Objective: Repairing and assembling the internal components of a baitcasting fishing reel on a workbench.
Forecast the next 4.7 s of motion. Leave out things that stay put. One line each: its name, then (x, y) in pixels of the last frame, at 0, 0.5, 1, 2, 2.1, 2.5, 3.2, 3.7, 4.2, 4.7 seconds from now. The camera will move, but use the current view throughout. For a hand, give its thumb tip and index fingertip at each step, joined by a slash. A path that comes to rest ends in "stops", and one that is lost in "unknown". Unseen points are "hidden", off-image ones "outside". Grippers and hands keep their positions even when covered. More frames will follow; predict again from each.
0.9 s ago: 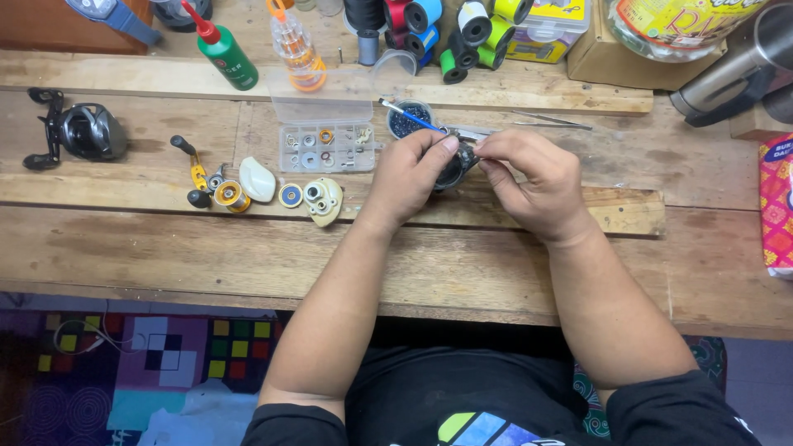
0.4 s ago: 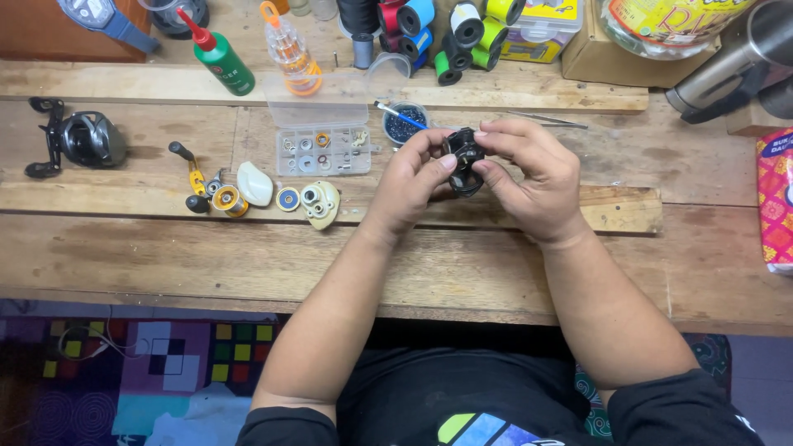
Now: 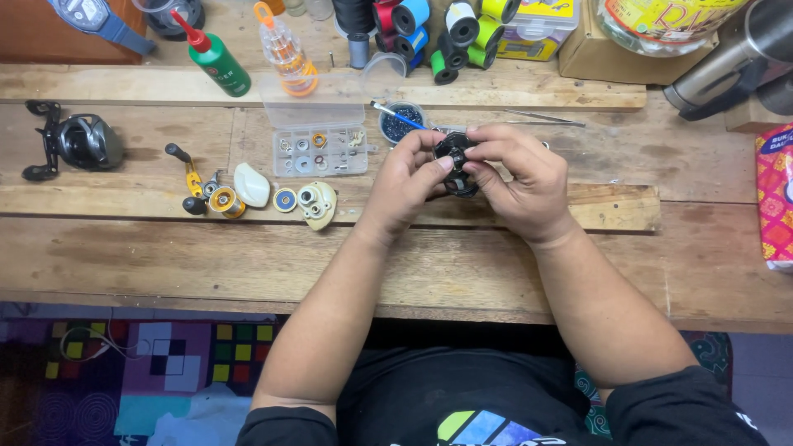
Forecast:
black baitcasting reel frame: (457, 164) (453, 164) (452, 164) (454, 142) (454, 142) (456, 143) (455, 143) (441, 140) (444, 141) (447, 143)
thin metal reel pin: hidden hidden hidden hidden hidden hidden hidden (499, 154) (484, 143) (469, 158)
left hand: (447, 161)/(448, 144) (450, 164)/(447, 146) (447, 167)/(448, 147) (466, 166)/(437, 131) (467, 167)/(437, 131) (473, 172)/(437, 136) (470, 170)/(433, 136) (455, 165)/(419, 133) stops
right hand: (465, 157)/(467, 153) (461, 163)/(465, 160) (458, 164)/(464, 159) (477, 155)/(476, 139) (474, 156)/(475, 138) (478, 154)/(480, 137) (483, 152)/(479, 138) (508, 161)/(509, 150) (497, 152)/(499, 145) (482, 162)/(469, 139)

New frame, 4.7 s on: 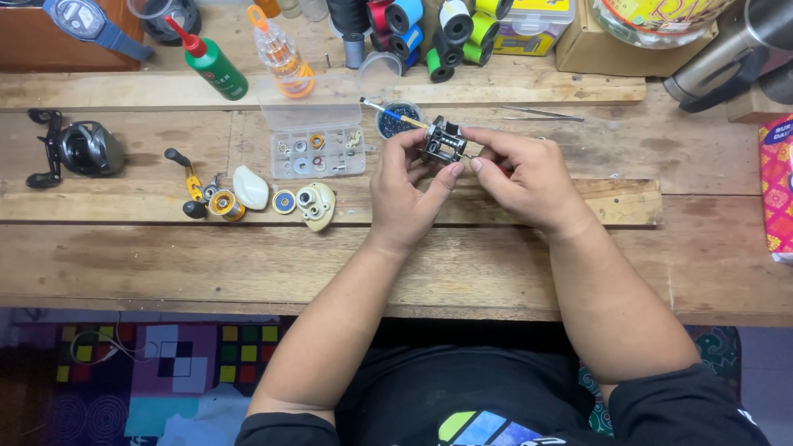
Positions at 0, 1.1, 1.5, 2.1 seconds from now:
right hand: (479, 159)/(466, 137) (473, 159)/(462, 141) (468, 159)/(459, 147) (462, 157)/(454, 142)

